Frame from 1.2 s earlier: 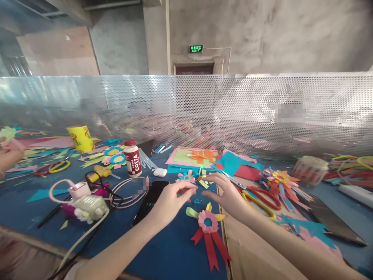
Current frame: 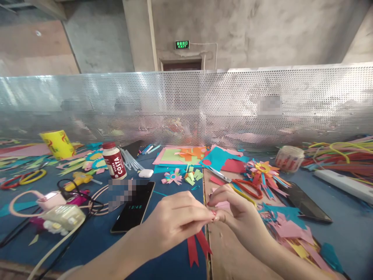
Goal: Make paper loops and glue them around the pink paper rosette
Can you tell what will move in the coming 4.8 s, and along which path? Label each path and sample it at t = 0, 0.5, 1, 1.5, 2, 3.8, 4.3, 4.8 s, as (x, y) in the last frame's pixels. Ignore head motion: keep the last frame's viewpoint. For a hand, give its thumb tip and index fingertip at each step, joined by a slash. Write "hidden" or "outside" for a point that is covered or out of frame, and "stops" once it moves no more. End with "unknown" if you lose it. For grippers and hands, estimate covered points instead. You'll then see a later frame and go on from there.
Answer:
thin blue paper strip: (214, 214) (214, 211) (215, 202) (215, 194) (216, 188) (182, 199) stops
left hand: (205, 221)/(219, 220) (206, 214)/(216, 215) (217, 219)/(226, 220) (220, 216)/(224, 221) (217, 188)/(217, 191) (178, 205)/(178, 201) (183, 200)/(182, 201) (184, 199)/(180, 201)
right hand: (210, 213)/(210, 210) (213, 213)/(213, 212) (209, 213)/(214, 213) (212, 208)/(214, 207) (215, 200)/(216, 186) unknown

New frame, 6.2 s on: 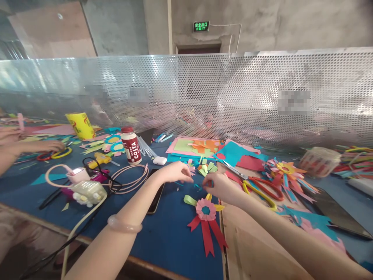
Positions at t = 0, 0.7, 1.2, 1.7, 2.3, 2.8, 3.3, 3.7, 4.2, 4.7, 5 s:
thin blue paper strip: (198, 187) (203, 179) (203, 177) (204, 178) (207, 179) (205, 179) (205, 180) (207, 179) (211, 187) stops
left hand: (194, 183)/(191, 181) (199, 180)/(201, 177) (202, 168)/(203, 172) (205, 173)/(203, 178) (208, 177)/(204, 185) (205, 174)/(203, 183) (204, 175)/(201, 182) (204, 174)/(202, 182) (183, 177)/(182, 176) (179, 186)/(180, 186) (181, 187)/(181, 185)
right hand: (207, 187)/(204, 188) (207, 179)/(208, 188) (204, 181)/(203, 186) (205, 180)/(205, 187) (206, 179)/(205, 187) (205, 181)/(205, 189) (204, 181)/(204, 189) (204, 181)/(204, 189) (208, 183)/(209, 189) (211, 180)/(215, 188) (211, 179)/(211, 187)

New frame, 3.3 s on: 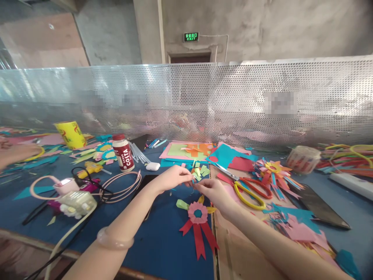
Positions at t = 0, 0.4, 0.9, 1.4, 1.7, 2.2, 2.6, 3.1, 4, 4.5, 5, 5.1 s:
thin blue paper strip: (170, 189) (170, 189) (170, 189) (171, 188) (174, 187) (177, 190) (182, 184) (199, 180) (205, 185) (209, 189) stops
thin blue paper strip: (193, 183) (194, 182) (199, 189) (197, 189) (197, 189) (197, 189) (197, 189) (197, 189) hidden hidden hidden hidden
left hand: (195, 178)/(193, 186) (194, 177)/(193, 185) (176, 181)/(175, 181) (172, 191)/(173, 191) (174, 192)/(174, 190) (175, 195)/(176, 192) (182, 185)/(181, 184) (201, 174)/(199, 174) (204, 185)/(201, 188) stops
right hand: (195, 185)/(195, 192) (195, 184)/(195, 192) (200, 186)/(201, 192) (202, 183)/(207, 191) (203, 182)/(203, 190) (202, 186)/(202, 194) (202, 184)/(201, 190) (198, 182)/(196, 187) (209, 181)/(204, 184) (212, 192)/(210, 193) stops

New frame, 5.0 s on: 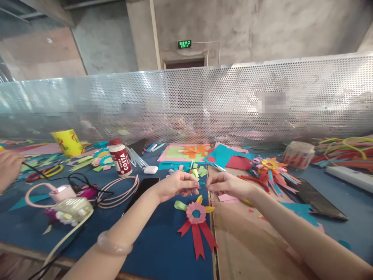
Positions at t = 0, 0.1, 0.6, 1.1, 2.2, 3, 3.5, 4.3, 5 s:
left hand: (201, 185)/(198, 190) (201, 185)/(198, 189) (200, 187)/(199, 186) (199, 195)/(201, 190) (199, 185)/(199, 183) (197, 180)/(196, 178) stops
right hand: (208, 190)/(208, 191) (208, 190)/(209, 191) (205, 187)/(205, 188) (205, 188)/(205, 188) (204, 186)/(203, 185) (200, 178)/(201, 181) stops

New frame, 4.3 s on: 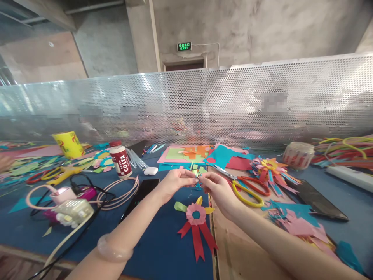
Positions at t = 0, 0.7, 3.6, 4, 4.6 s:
yellow hot glue gun: (69, 173) (69, 173) hidden (38, 134) (160, 120)
thin blue paper strip: (198, 180) (197, 181) (198, 180) (198, 174) (162, 143)
right hand: (201, 177)/(201, 182) (200, 177)/(201, 182) (201, 181)/(202, 186) (201, 177)/(201, 184) (164, 134)/(153, 139)

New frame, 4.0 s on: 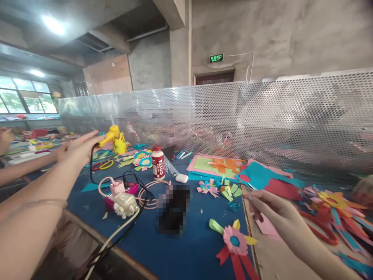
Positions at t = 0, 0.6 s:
yellow hot glue gun: (111, 135) (238, 146)
thin blue paper strip: (245, 196) (220, 160)
left hand: (108, 133)/(103, 126) (224, 166)/(211, 142)
right hand: (251, 201)/(248, 209) (227, 154)/(212, 156)

